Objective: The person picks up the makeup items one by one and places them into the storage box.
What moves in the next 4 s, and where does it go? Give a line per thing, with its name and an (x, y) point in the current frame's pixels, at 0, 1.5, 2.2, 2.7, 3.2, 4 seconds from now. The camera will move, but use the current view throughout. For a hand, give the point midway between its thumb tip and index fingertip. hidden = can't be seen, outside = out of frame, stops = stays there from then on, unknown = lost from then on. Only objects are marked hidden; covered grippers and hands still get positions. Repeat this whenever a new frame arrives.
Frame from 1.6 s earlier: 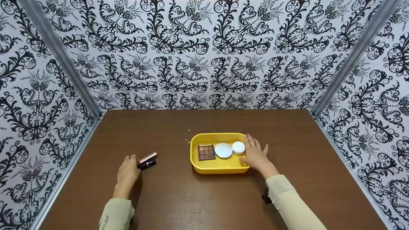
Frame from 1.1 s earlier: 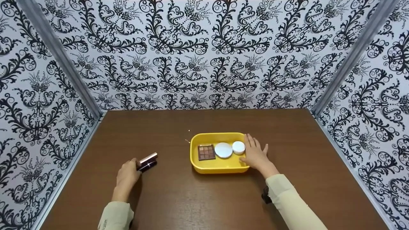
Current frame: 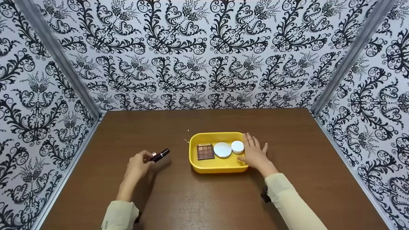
black lipstick tube: (160, 155) (189, 148) (205, 150) (215, 156) (219, 160) (224, 161)
left hand: (153, 162) (184, 153) (199, 154) (209, 157) (213, 161) (217, 164)

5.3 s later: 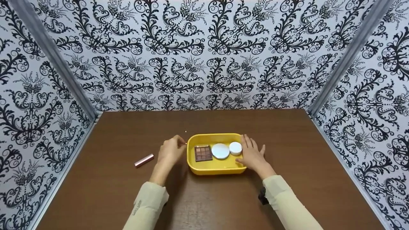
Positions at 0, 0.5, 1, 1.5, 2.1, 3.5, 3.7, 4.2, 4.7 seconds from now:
rose gold lipstick tube: (144, 160) (144, 160) (144, 160) (144, 160) (144, 160) (149, 157) (152, 155) (176, 144) (203, 152)
left hand: (186, 146) (165, 147) (150, 155) (143, 161) (144, 165) (148, 163) (152, 160) (175, 149) (204, 154)

